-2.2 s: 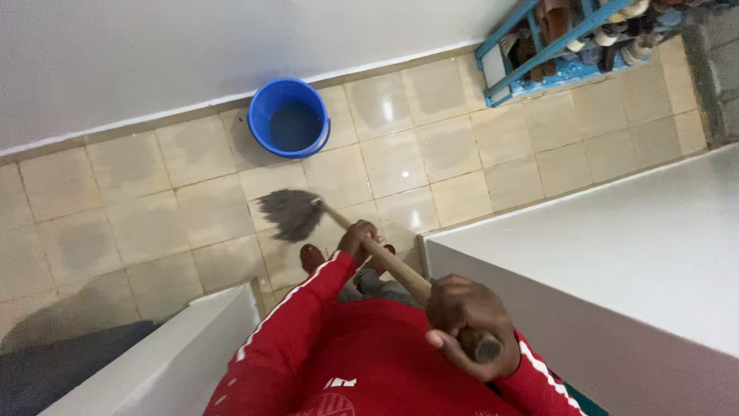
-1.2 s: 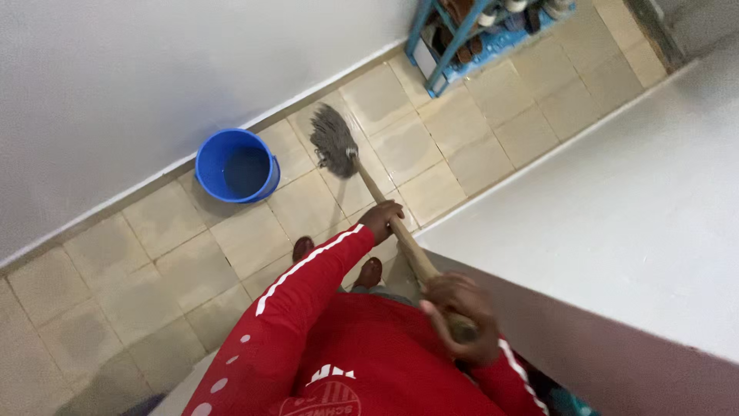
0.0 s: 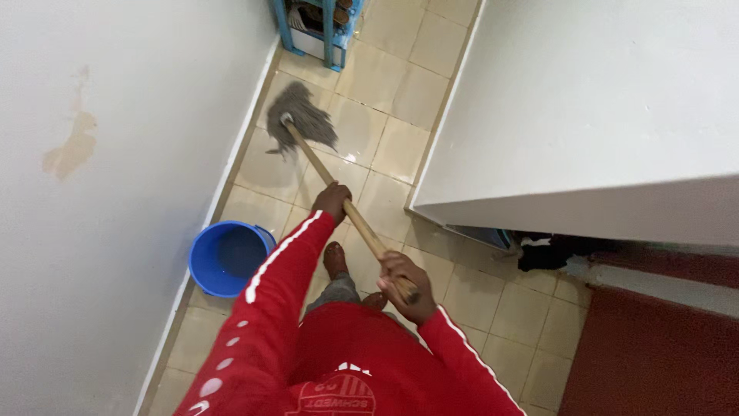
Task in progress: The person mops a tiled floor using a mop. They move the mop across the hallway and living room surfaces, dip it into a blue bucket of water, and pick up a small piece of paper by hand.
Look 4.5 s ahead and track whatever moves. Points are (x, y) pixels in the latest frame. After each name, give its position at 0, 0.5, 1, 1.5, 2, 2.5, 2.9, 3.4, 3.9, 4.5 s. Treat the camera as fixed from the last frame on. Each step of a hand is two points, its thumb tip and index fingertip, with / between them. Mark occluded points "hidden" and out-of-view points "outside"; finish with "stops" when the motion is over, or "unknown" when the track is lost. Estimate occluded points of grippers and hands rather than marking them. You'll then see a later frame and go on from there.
grey string mop with wooden handle: (327, 179) (366, 237) (428, 245) (428, 193) (417, 210) (420, 319) (423, 373) (393, 340) (384, 271) (389, 272)
left hand: (346, 203)/(347, 200) (379, 250)/(381, 247) (424, 256)/(425, 253) (402, 233)/(428, 220) (409, 244)/(419, 235) (413, 344)/(419, 336) (413, 398)/(416, 388) (387, 328)/(388, 322) (381, 257)/(387, 261) (394, 299)/(397, 297)
right hand: (377, 283)/(386, 282) (428, 366)/(440, 377) (435, 395)/(454, 406) (403, 268)/(410, 273) (416, 323)/(423, 332) outside outside outside outside outside

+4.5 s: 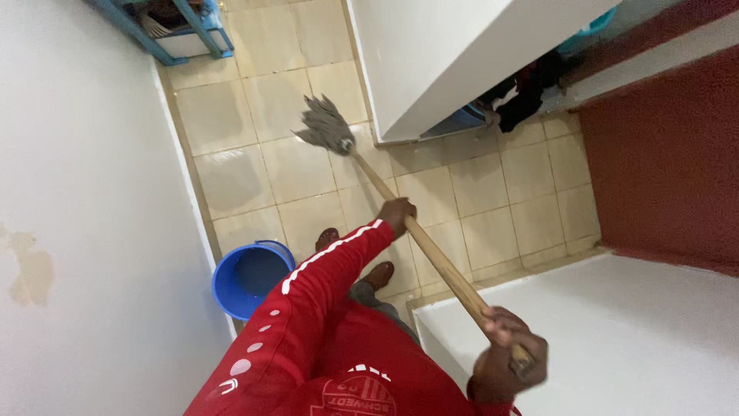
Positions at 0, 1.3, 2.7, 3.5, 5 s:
grey string mop with wooden handle: (390, 198) (349, 236) (420, 350) (344, 384) (246, 388)
left hand: (411, 222)/(413, 218) (353, 231)/(354, 226) (426, 336)/(425, 327) (370, 335)/(364, 331) (280, 318)/(275, 326)
right hand: (508, 326)/(505, 330) (417, 328)/(435, 333) (439, 386)/(440, 394) outside outside

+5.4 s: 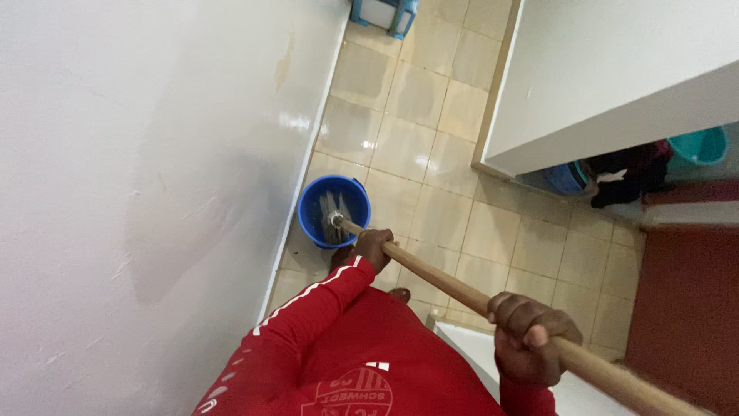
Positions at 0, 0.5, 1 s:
right hand: (538, 329)/(531, 342) (545, 336)/(536, 347) (558, 355)/(547, 365)

